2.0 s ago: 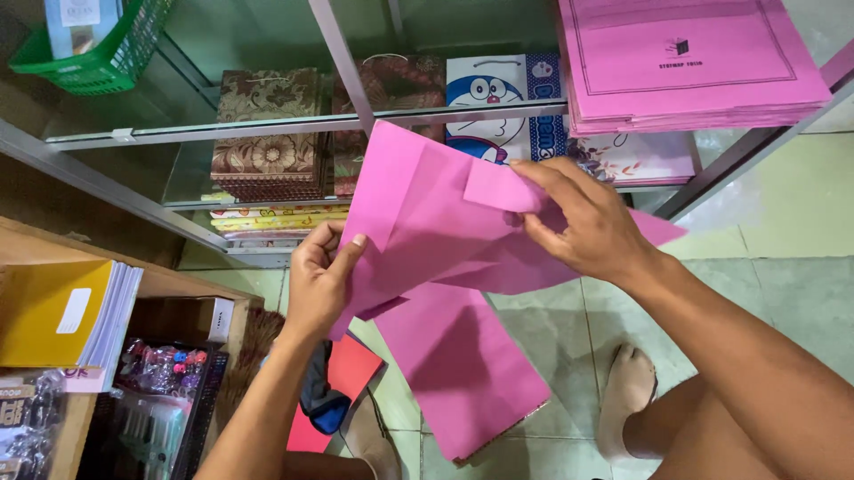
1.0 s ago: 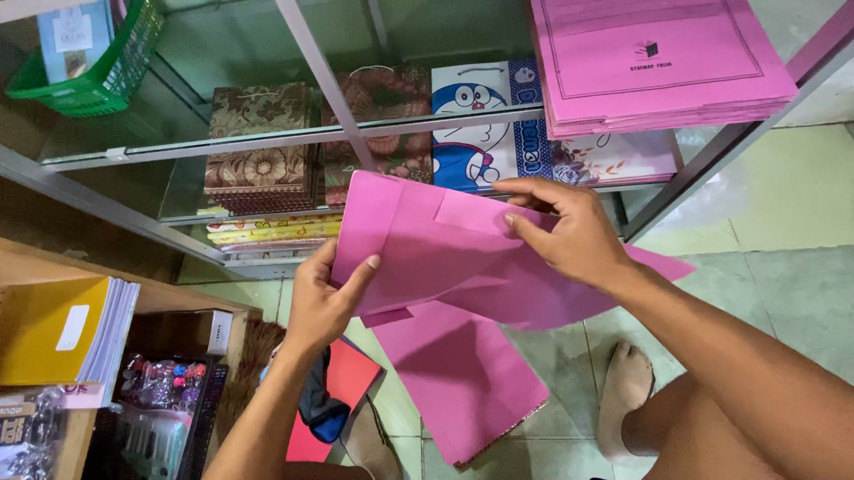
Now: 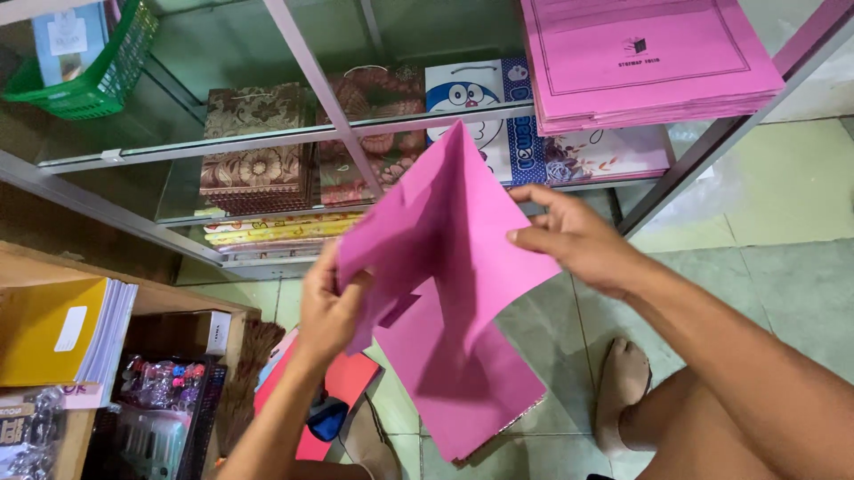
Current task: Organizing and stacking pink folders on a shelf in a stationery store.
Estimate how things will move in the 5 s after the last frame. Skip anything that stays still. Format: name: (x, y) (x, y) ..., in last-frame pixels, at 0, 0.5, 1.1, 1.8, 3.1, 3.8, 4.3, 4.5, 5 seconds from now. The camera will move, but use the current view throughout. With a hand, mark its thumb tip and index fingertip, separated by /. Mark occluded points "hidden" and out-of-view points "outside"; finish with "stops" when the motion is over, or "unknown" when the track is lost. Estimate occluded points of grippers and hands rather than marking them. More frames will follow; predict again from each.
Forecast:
pink paper folder: (447, 233) (467, 231) (448, 276) (437, 275) (402, 277) (462, 214) (449, 200) (504, 169) (507, 164)
left hand: (367, 273)/(371, 250) (452, 298)/(446, 254) (393, 268)/(408, 262) (385, 263)/(398, 263) (380, 254)/(384, 239) (380, 235)/(367, 211) (382, 222)/(384, 211) (421, 242)/(424, 220) (437, 192)/(437, 170)
right hand: (509, 237)/(496, 209) (477, 241)/(459, 232) (514, 237)/(508, 231) (482, 260)/(477, 198) (484, 257)/(479, 191) (534, 172)/(529, 151) (524, 207)/(521, 183) (575, 166)/(579, 131) (600, 221)/(630, 161)

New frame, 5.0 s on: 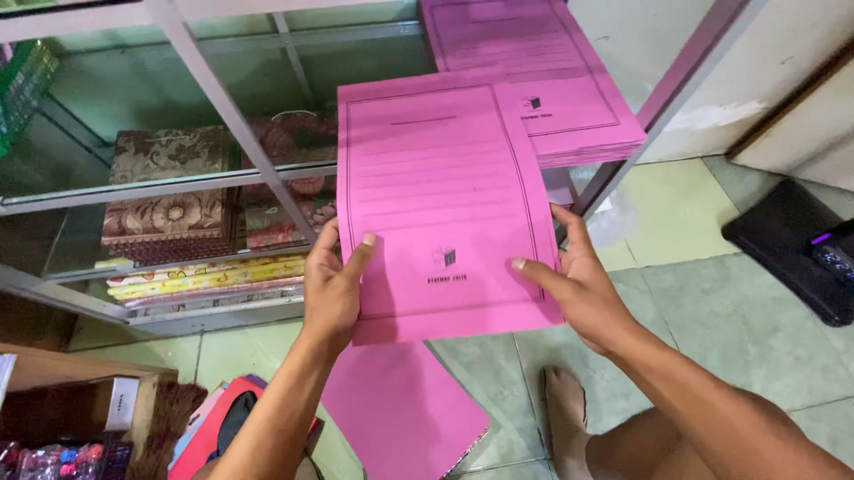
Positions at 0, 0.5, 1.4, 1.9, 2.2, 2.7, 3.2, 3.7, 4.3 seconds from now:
pink paper folder: (440, 207) (517, 127) (523, 81) (525, 80) (524, 104) stops
pink paper folder: (400, 404) (400, 404) (400, 404) (400, 404) (400, 404) (400, 404) (387, 385) (379, 392) (380, 364)
left hand: (372, 236)/(372, 215) (478, 242)/(432, 174) (474, 180)/(472, 143) (477, 181)/(456, 136) (405, 235)/(386, 203) (365, 401)/(349, 409) (373, 389)/(351, 398) (349, 335)/(327, 337) (354, 326)/(338, 327)
right hand: (518, 259)/(540, 206) (614, 199)/(629, 174) (551, 181)/(561, 134) (548, 176)/(570, 124) (483, 232)/(482, 197) (442, 361)/(448, 340) (429, 356)/(434, 346) (402, 338)/(405, 337) (401, 317)/(403, 315)

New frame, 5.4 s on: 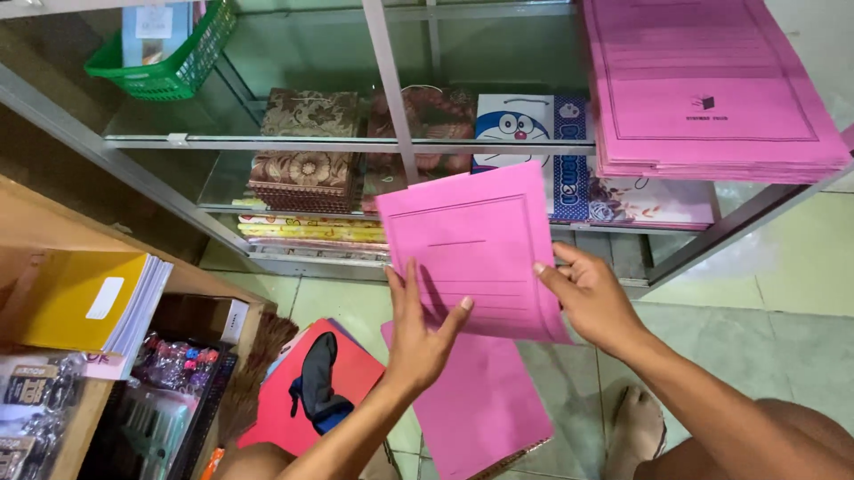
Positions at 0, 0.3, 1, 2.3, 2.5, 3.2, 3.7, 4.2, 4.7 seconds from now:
pink paper folder: (474, 253) (468, 267) (489, 273) (466, 267) (467, 275) (496, 289) (479, 287) (478, 275) (500, 275)
left hand: (471, 304)/(408, 252) (514, 314)/(460, 245) (366, 265)/(377, 253) (438, 270)/(402, 221) (436, 269)/(391, 208) (406, 242)/(445, 245) (441, 269)/(444, 256) (442, 273)/(440, 258) (470, 302)/(487, 273)
right hand: (536, 268)/(521, 254) (500, 287)/(484, 271) (608, 219)/(597, 217) (560, 241)/(552, 228) (557, 243)/(548, 228) (581, 232)/(580, 195) (533, 274)/(535, 206) (527, 268)/(524, 205) (497, 299)/(519, 212)

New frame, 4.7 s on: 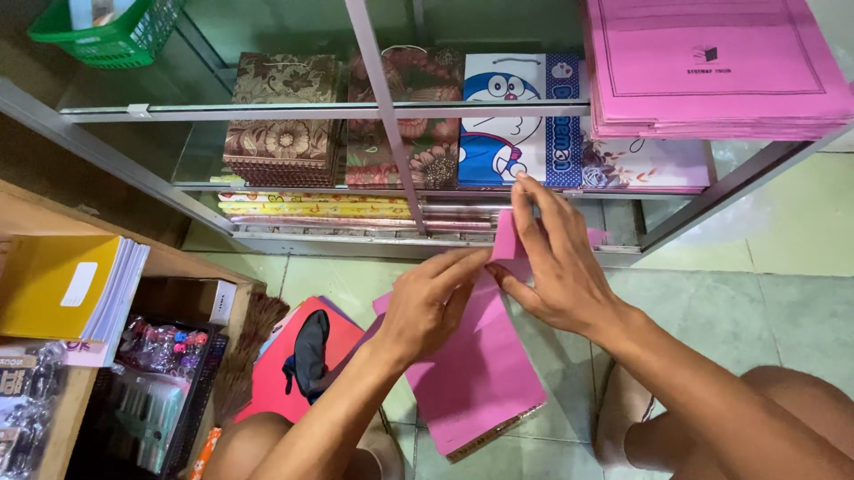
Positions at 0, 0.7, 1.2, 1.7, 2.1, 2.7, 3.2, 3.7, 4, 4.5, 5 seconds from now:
pink paper folder: (504, 253) (448, 262) (476, 284) (465, 285) (484, 272) (478, 236) (465, 249) (479, 262) (485, 263) (498, 265) (531, 245)
left hand: (470, 281)/(488, 249) (405, 266)/(421, 231) (401, 250)/(388, 201) (356, 233)/(359, 214) (459, 283)/(441, 233) (375, 244)/(385, 226) (391, 262)/(397, 236) (413, 254)/(414, 253) (414, 255)/(413, 254) (411, 254)/(411, 255) (279, 218)/(276, 193)
right hand: (498, 277)/(522, 183) (566, 218)/(551, 193) (561, 233)/(547, 219) (626, 225)/(592, 202) (561, 266)/(532, 225) (581, 236)/(596, 158) (562, 223)/(568, 159) (560, 232)/(523, 193) (542, 249)/(529, 191) (559, 235)/(543, 210) (620, 203)/(613, 189)

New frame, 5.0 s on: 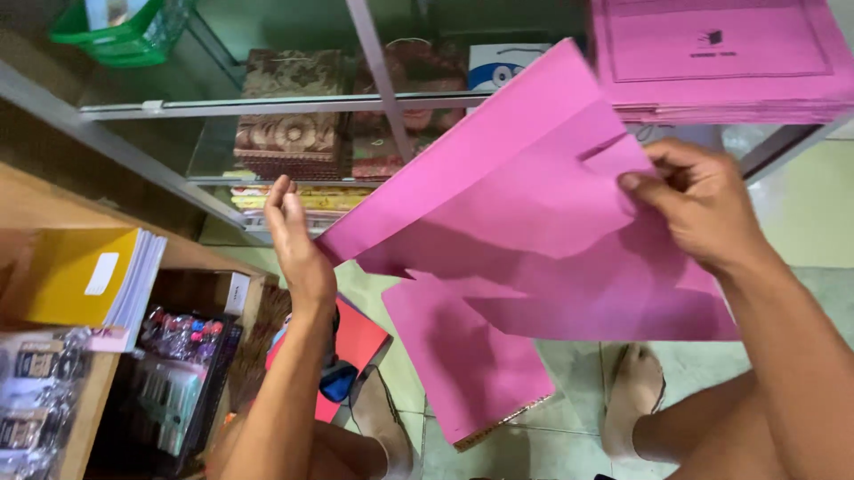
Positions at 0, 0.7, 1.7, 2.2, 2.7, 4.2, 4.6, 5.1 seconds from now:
pink paper folder: (534, 227) (496, 192) (451, 249) (457, 252) (451, 265) (669, 108) outside outside
left hand: (287, 199)/(285, 177) (326, 203)/(314, 179) (428, 247)/(436, 203) (396, 254)/(396, 234) (385, 234)/(364, 211) (526, 178)/(504, 121) (594, 78)/(579, 47) (642, 117)/(586, 42)
right hand: (624, 184)/(617, 170) (645, 159)/(648, 135) (535, 236)/(512, 219) (586, 210)/(573, 190) (492, 296)/(484, 252) (769, 146)/outside (712, 162)/(708, 114) (699, 151)/(733, 82)

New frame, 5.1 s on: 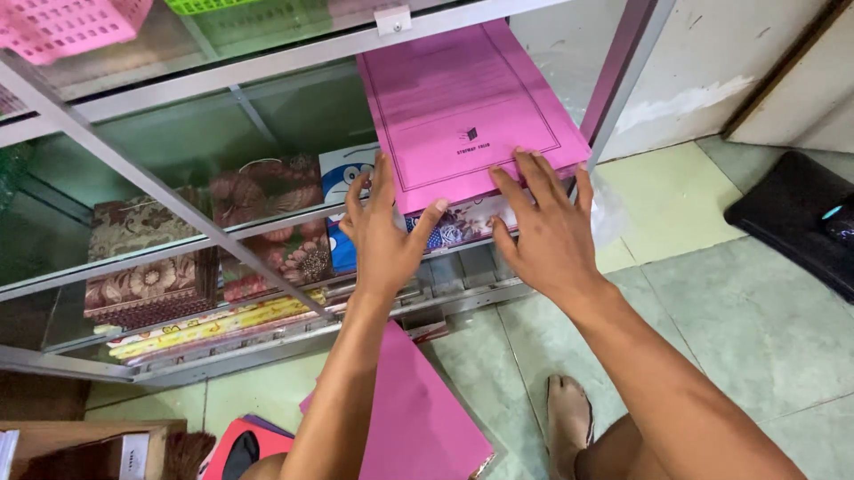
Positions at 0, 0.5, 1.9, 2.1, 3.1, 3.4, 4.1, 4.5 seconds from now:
pink paper folder: (464, 107) (466, 104) (438, 150) stops
pink paper folder: (407, 413) (407, 413) (395, 407) (378, 410) (355, 339) (339, 336) (359, 348) (302, 363)
left hand: (446, 205)/(385, 157) (447, 201)/(393, 154) (364, 412)/(360, 417) (349, 397)/(331, 407) (293, 347)/(312, 347) (304, 343)/(240, 313) (322, 365)/(333, 356) (162, 366)/(180, 360)
right hand: (496, 222)/(494, 169) (490, 218)/(501, 158) (434, 379)/(440, 372) (405, 370)/(414, 369) (421, 292)/(419, 280) (418, 304)/(404, 304) (422, 295)/(415, 305) (462, 239)/(453, 239)

